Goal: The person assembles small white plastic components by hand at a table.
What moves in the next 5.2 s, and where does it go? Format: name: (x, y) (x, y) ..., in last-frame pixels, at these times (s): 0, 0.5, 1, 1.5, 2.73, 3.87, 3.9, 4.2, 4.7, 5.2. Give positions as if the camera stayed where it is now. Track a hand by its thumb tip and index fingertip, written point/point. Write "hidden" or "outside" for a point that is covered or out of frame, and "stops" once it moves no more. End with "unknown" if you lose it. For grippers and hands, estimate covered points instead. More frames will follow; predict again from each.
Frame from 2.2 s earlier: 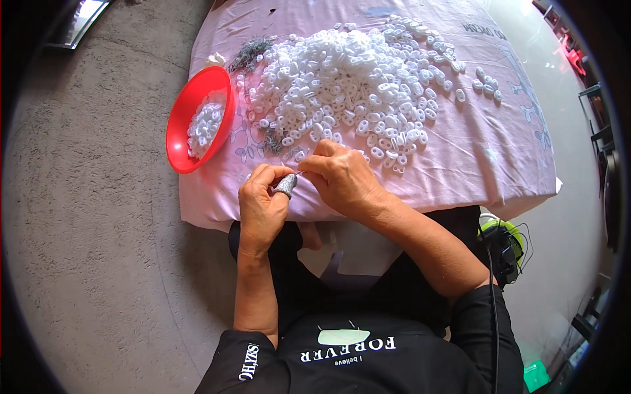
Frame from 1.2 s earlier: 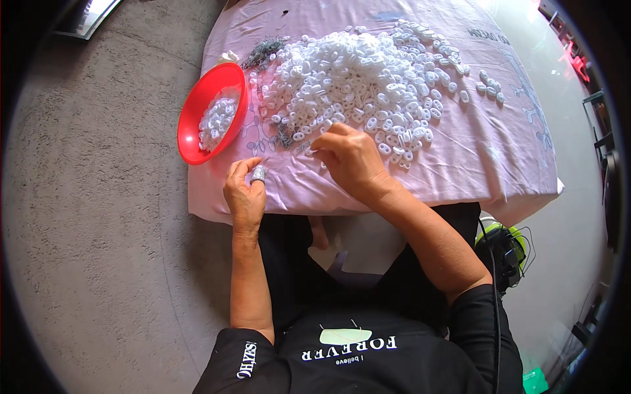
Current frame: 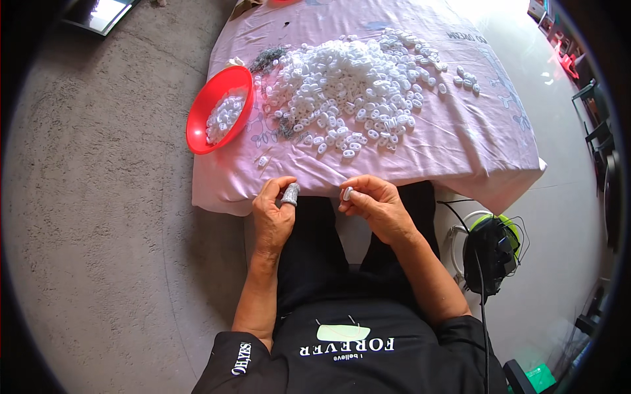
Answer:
white oval plastic shell: (347, 194) (364, 226) (381, 228) (401, 228) (394, 221) (379, 230) (378, 230) (388, 226) (378, 210) (366, 192)
left hand: (286, 196)/(291, 181) (271, 247)/(275, 241) (315, 278)/(319, 276) (320, 264)/(321, 266) (353, 232)/(350, 225) (275, 194)/(275, 191) (277, 182)/(277, 178) (284, 158)/(289, 151) (283, 152)/(293, 140) (278, 152)/(289, 140)
right hand: (353, 194)/(343, 186) (365, 226)/(360, 223) (383, 227)/(380, 224) (401, 226)/(399, 225) (392, 215)/(396, 227) (384, 229)/(380, 230) (383, 229)/(379, 229) (391, 224)/(385, 223) (381, 210)/(377, 208) (370, 193)/(361, 185)

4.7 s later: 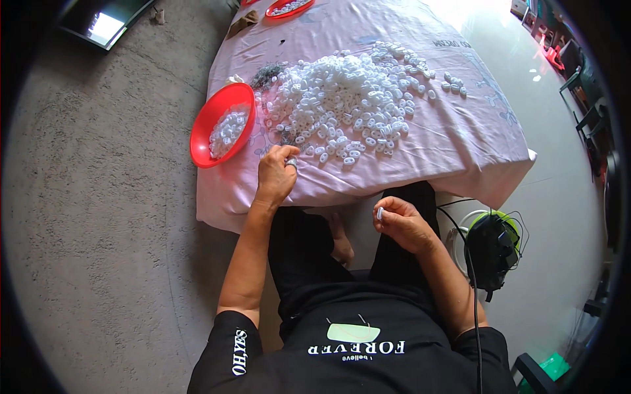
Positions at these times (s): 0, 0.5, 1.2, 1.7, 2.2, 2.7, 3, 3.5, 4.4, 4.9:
white oval plastic shell: (380, 214) (367, 196) (359, 214) (360, 211) (362, 208) (359, 210) (357, 210) (356, 211) (353, 218) (352, 217)
right hand: (383, 213)/(379, 212) (371, 197)/(362, 190) (364, 213)/(354, 208) (364, 211)/(354, 206) (366, 208)/(357, 202) (363, 211)/(352, 206) (360, 210)/(352, 207) (359, 210)/(350, 206) (355, 217)/(347, 215) (355, 216)/(347, 213)

